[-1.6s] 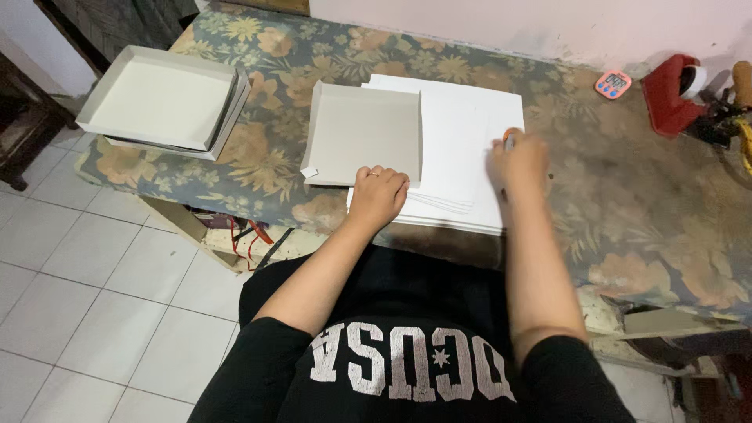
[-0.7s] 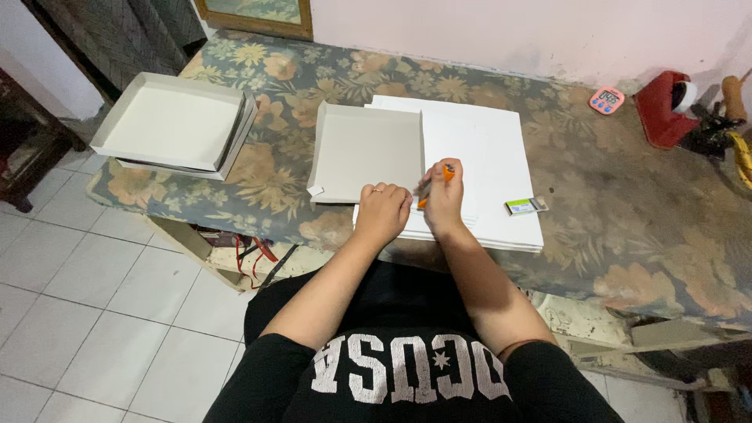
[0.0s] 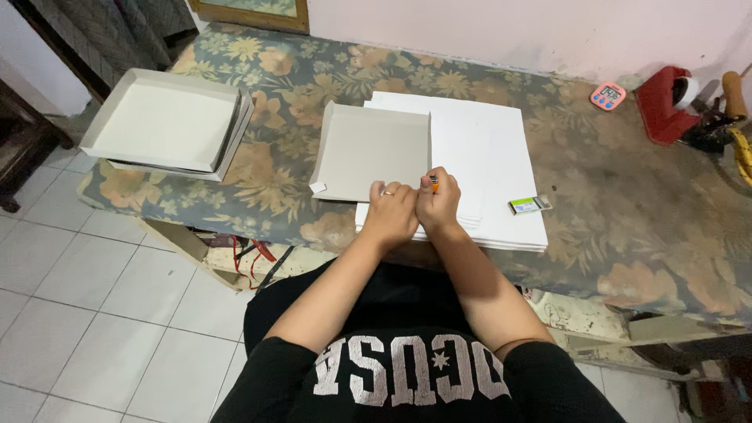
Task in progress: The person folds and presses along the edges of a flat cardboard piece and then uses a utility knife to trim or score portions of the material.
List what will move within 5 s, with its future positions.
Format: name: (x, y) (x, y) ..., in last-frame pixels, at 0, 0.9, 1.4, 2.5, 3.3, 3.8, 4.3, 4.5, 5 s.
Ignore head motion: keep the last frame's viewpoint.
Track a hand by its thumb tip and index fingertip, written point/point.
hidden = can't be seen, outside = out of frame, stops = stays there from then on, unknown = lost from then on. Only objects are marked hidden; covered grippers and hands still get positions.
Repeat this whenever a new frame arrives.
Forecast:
grey cardboard tray: (375, 152) (378, 153) (386, 158) (408, 156) (416, 158) stops
orange and silver stapler: (432, 184) (454, 188) (471, 191) (407, 212) (423, 202) (415, 203) stops
left hand: (414, 205)/(413, 197) (358, 206)/(365, 173) (344, 205)/(338, 188) (382, 208)/(385, 204) (401, 216)/(401, 207) (402, 218)/(400, 211) (404, 216)/(400, 208) (404, 217)/(401, 210) (408, 232)/(408, 199)
right hand: (422, 175)/(426, 182) (489, 167)/(465, 173) (463, 168)/(466, 172) (401, 211)/(395, 205) (452, 188)/(429, 187) (435, 190)/(416, 194) (438, 187)/(418, 198) stops

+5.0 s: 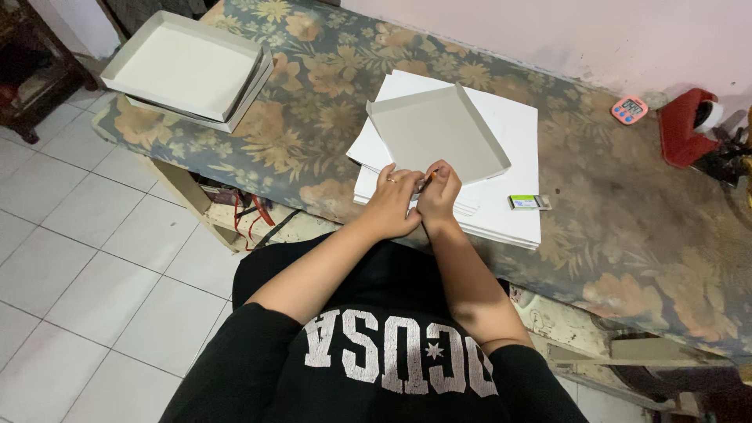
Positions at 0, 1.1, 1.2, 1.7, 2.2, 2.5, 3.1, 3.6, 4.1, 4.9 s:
grey cardboard tray: (437, 134) (380, 135) (380, 139) (421, 143) (405, 135) (403, 134) (399, 130) (382, 132) (385, 134) (393, 144)
orange and silver stapler: (428, 180) (428, 200) (437, 196) (464, 189) (419, 207) (416, 209) (427, 200) (430, 203) (457, 202) (448, 191)
left hand: (416, 210)/(421, 175) (413, 192)/(411, 186) (408, 192)/(410, 181) (377, 192)/(381, 186) (392, 201)/(395, 193) (394, 200)/(397, 191) (391, 181)/(393, 174) (408, 189)/(410, 185) (415, 192)/(412, 192) (432, 202)/(429, 202)
right hand: (447, 167)/(428, 180) (422, 198)/(421, 184) (431, 194)/(431, 187) (459, 184)/(460, 178) (409, 208)/(410, 201) (401, 206)/(403, 198) (413, 193)/(415, 193) (422, 204)/(420, 187) (468, 175)/(460, 177) (474, 181)/(455, 182)

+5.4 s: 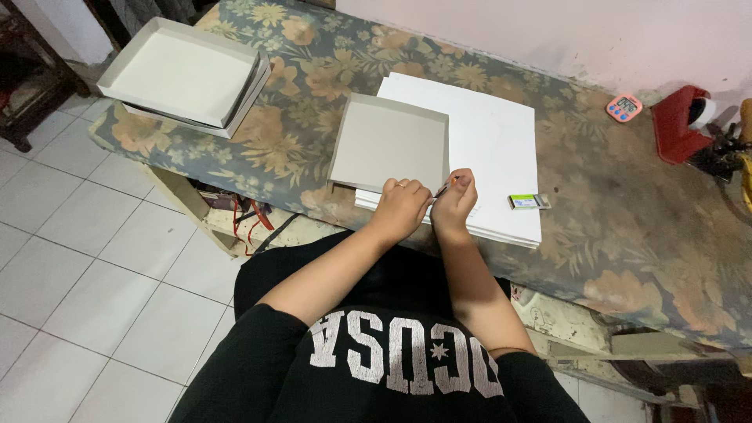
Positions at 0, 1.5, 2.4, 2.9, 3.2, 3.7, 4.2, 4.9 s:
grey cardboard tray: (391, 145) (402, 147) (407, 139) (419, 139) (411, 136) (415, 141) (417, 142) (416, 131)
orange and silver stapler: (444, 188) (421, 192) (408, 198) (417, 200) (417, 199) (434, 193) (426, 189) (432, 188)
left hand: (430, 201)/(427, 201) (343, 193)/(349, 184) (381, 187)/(383, 184) (392, 200)/(391, 181) (393, 198)/(391, 192) (407, 203)/(407, 198) (408, 205)/(410, 197) (401, 204)/(403, 198)
right hand: (468, 177)/(448, 181) (404, 192)/(404, 178) (394, 191)/(395, 183) (401, 195)/(403, 190) (402, 193)/(403, 189) (475, 178)/(457, 175) (453, 178)/(431, 179) (461, 178)/(437, 174)

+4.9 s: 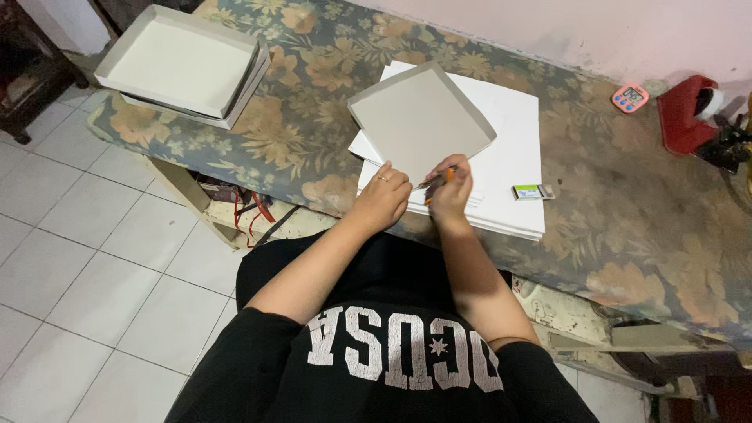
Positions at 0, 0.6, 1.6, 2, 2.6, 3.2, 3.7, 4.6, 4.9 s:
grey cardboard tray: (422, 122) (419, 127) (427, 131) (425, 128) (421, 130) (176, 31) (158, 54) (175, 53) (184, 48)
orange and silver stapler: (438, 181) (425, 179) (425, 178) (417, 179) (493, 174) (502, 176) (496, 176) (499, 175) (519, 156)
left hand: (406, 197)/(408, 191) (409, 195)/(411, 186) (409, 198)/(409, 183) (405, 201)/(410, 184) (399, 196)/(398, 189) (230, 103)/(229, 97) (206, 118)/(213, 104) (229, 122)/(221, 122) (255, 123)/(233, 94)
right hand: (468, 171)/(443, 167) (452, 173)/(430, 171) (450, 165)/(427, 171) (441, 158)/(422, 169) (537, 167)/(511, 162) (531, 160)/(523, 153) (524, 160)/(514, 157) (524, 164)/(514, 159) (521, 156)/(546, 151)

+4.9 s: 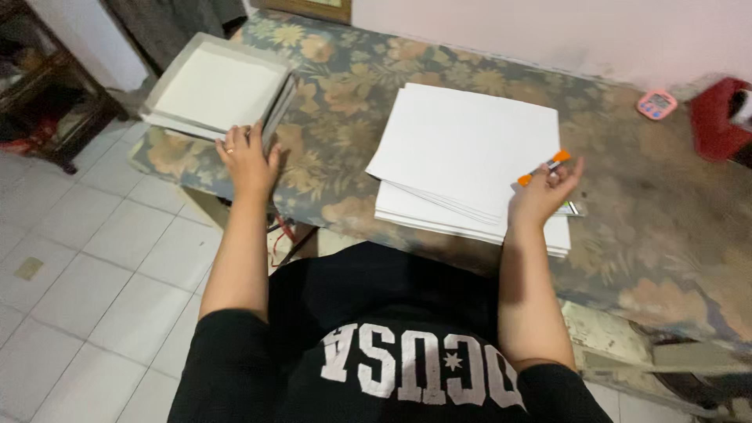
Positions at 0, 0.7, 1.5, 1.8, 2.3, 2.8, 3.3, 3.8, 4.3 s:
orange and silver stapler: (544, 169) (526, 168) stops
flat grey and white cardboard sheet: (447, 152) (431, 155) (445, 153) (435, 152) (435, 143) stops
left hand: (283, 150)/(263, 125) (382, 195)/(392, 185) (396, 197)/(408, 181) (400, 190)/(403, 184) (398, 181)/(397, 180) (395, 188)/(405, 177) (414, 208)/(412, 180) (410, 201)/(409, 178) (418, 212)/(422, 179)
right hand: (546, 169)/(571, 162) (452, 210)/(457, 189) (509, 165)/(503, 173) (461, 205)/(469, 186) (461, 188)/(462, 191) (458, 192)/(477, 190) (427, 192)/(448, 163) (403, 197)/(436, 168) (434, 204)/(469, 176)

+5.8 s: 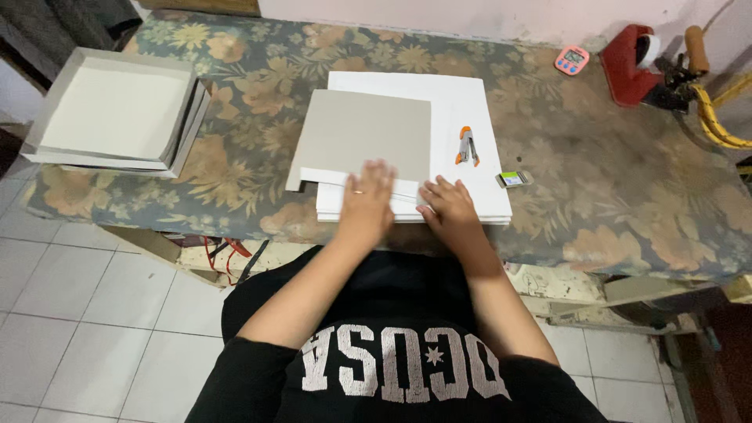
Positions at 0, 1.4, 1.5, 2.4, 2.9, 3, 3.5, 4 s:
left hand: (381, 209)/(380, 169) (395, 224)/(390, 181) (359, 209)/(361, 174) (295, 171)/(294, 181) (288, 173)/(287, 167) (286, 172)/(291, 169) (339, 207)/(338, 176) (347, 205)/(345, 204)
right hand: (419, 209)/(422, 190) (426, 191)/(432, 170) (430, 189)/(435, 169) (405, 195)/(404, 183) (403, 200)/(402, 186) (404, 198)/(404, 183) (383, 204)/(381, 175) (376, 195)/(364, 174)

